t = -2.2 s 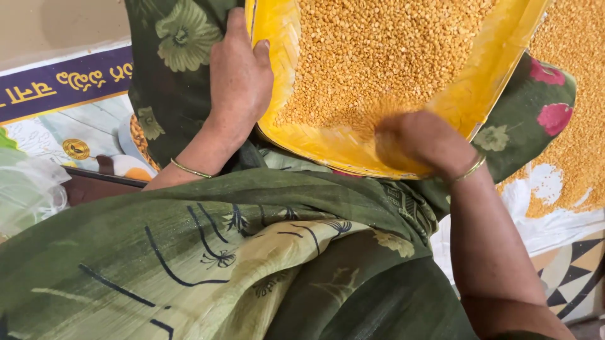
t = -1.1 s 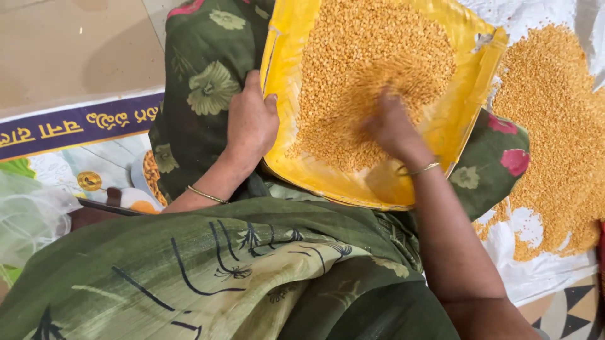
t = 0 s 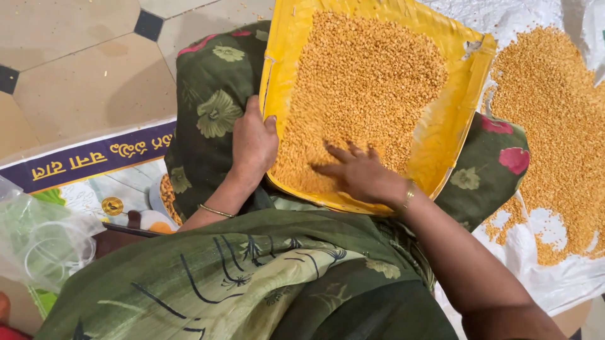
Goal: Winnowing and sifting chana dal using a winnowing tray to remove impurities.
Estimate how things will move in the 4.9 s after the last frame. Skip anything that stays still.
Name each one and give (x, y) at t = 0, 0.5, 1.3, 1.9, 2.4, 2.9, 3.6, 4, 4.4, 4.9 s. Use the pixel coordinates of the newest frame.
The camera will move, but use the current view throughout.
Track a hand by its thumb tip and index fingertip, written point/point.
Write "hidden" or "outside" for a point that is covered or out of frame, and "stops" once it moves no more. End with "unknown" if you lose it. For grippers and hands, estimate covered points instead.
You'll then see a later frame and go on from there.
yellow winnowing tray: (371, 99) (370, 101) (472, 17) (393, 88) (365, 109) (420, 20) (380, 80) outside (372, 116) (375, 87)
left hand: (273, 117)/(264, 104) (272, 123)/(263, 103) (263, 58)/(243, 21) (260, 105)/(249, 86) (264, 107)/(255, 94) (265, 74)/(249, 45) (268, 92)/(261, 72) (254, 78)/(231, 35) (267, 110)/(257, 97) (267, 74)/(257, 52)
right hand: (337, 188)/(316, 164) (462, 115)/(483, 98) (604, 89)/(578, 74) (518, 123)/(490, 116) (465, 125)/(441, 121) (500, 108)/(469, 109) (473, 117)/(455, 108) outside/(590, 93) (471, 133)/(447, 130) (475, 111)/(453, 103)

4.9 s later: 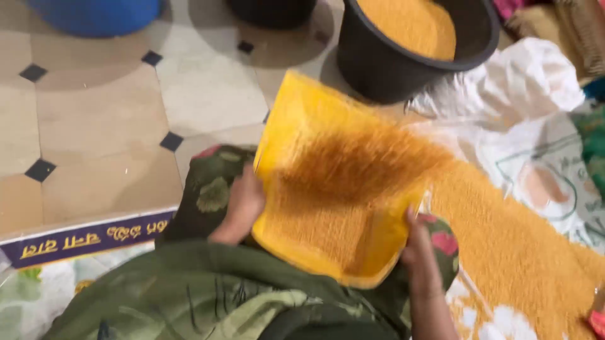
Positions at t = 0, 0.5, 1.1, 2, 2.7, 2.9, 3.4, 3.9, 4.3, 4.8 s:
yellow winnowing tray: (338, 184) (399, 124) (334, 196) (339, 192) (339, 188) (377, 139) (333, 198) (363, 139) (400, 134) (348, 201)
left hand: (260, 171)/(255, 156) (270, 145)/(259, 124) (263, 193)/(256, 185) (267, 194)/(259, 186) (263, 188)/(257, 179) (262, 136)/(250, 115) (257, 189)/(249, 181) (268, 160)/(262, 137) (268, 137)/(257, 116) (264, 187)/(258, 176)
right hand: (415, 206)/(399, 200) (466, 187)/(437, 177) (403, 222)/(412, 230) (327, 265)/(312, 250) (400, 212)/(401, 210) (475, 187)/(477, 180) (414, 223)/(398, 216) (436, 207)/(422, 199) (494, 189)/(456, 185) (441, 227)/(422, 221)

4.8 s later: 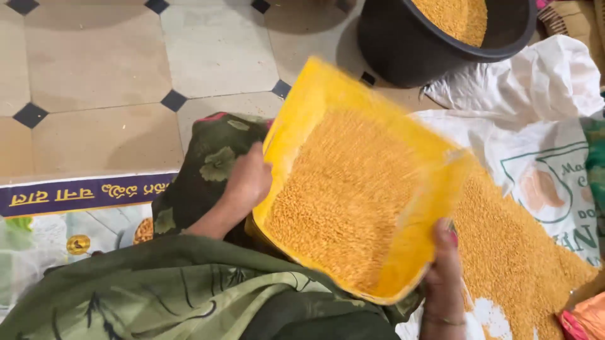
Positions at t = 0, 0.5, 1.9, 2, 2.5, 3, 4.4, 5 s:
yellow winnowing tray: (354, 184) (349, 180) (342, 184) (380, 152) (346, 184) (397, 109) (346, 166) (345, 168)
left hand: (270, 160)/(264, 147) (272, 151)/(269, 138) (266, 160)/(258, 149) (275, 137)/(266, 121) (268, 162)/(262, 155) (279, 116)/(277, 97) (269, 145)/(265, 133) (274, 157)/(266, 149)
right hand: (446, 221)/(426, 212) (426, 211)/(409, 204) (427, 212)/(408, 206) (473, 203)/(451, 193) (423, 213)/(407, 204) (448, 186)/(431, 180) (419, 192)/(408, 183) (396, 171)/(407, 169)

